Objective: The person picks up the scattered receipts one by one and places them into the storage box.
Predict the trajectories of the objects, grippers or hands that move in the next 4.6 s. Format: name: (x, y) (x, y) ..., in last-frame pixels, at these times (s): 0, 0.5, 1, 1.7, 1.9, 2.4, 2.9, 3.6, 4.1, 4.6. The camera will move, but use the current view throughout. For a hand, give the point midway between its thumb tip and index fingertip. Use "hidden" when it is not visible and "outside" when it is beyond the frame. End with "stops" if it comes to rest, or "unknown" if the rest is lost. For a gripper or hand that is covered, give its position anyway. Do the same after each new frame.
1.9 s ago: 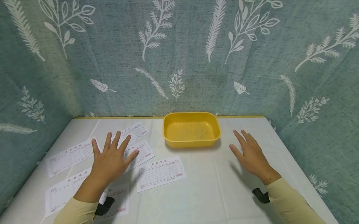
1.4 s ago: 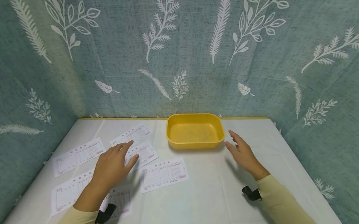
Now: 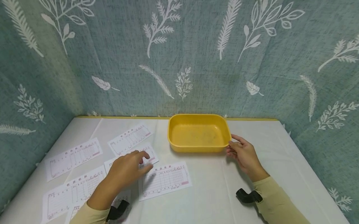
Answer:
left hand: (147, 162) (145, 170) (143, 173) stops

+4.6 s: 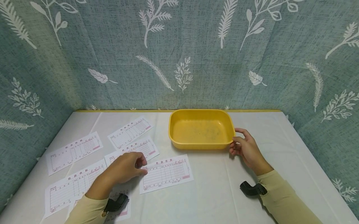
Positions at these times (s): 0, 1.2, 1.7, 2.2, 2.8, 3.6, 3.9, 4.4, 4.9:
white paper receipt with red print: (167, 174) (166, 174) (167, 174) (167, 173) (170, 174) (188, 163) (191, 158) (192, 147) (192, 144)
left hand: (142, 169) (142, 167) (142, 166) (144, 161) (146, 159) (159, 151) (161, 148) (164, 139) (166, 134)

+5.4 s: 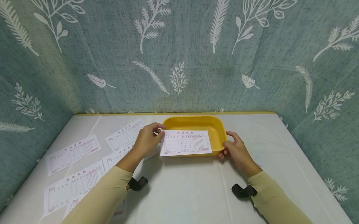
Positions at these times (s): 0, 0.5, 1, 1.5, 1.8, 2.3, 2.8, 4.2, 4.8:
left hand: (161, 129) (164, 129) (166, 129) (167, 129) (167, 129) (166, 130) (167, 136) (154, 141) (146, 138)

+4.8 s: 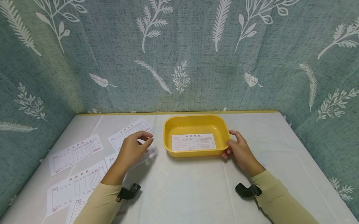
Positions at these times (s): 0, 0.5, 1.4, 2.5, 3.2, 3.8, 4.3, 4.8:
left hand: (149, 138) (145, 137) (127, 143) (122, 151) (121, 152) stops

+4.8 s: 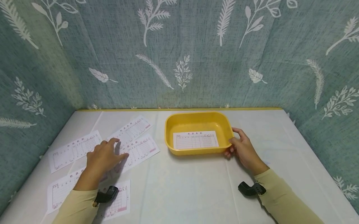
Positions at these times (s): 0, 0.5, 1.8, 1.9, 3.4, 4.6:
white paper receipt with red print: (135, 153) (134, 153) (135, 152) (135, 152) (136, 147) (141, 146)
left hand: (120, 148) (119, 149) (119, 152) (119, 152) (116, 137) (120, 137)

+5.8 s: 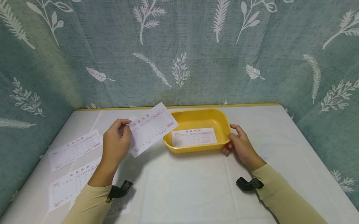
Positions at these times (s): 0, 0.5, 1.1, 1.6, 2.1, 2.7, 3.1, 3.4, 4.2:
white paper receipt with red print: (150, 129) (175, 129) (188, 127) (193, 127) (194, 129) (195, 133) stops
left hand: (126, 124) (153, 121) (172, 118) (179, 118) (178, 120) (179, 124) (179, 124) (179, 124) (178, 127)

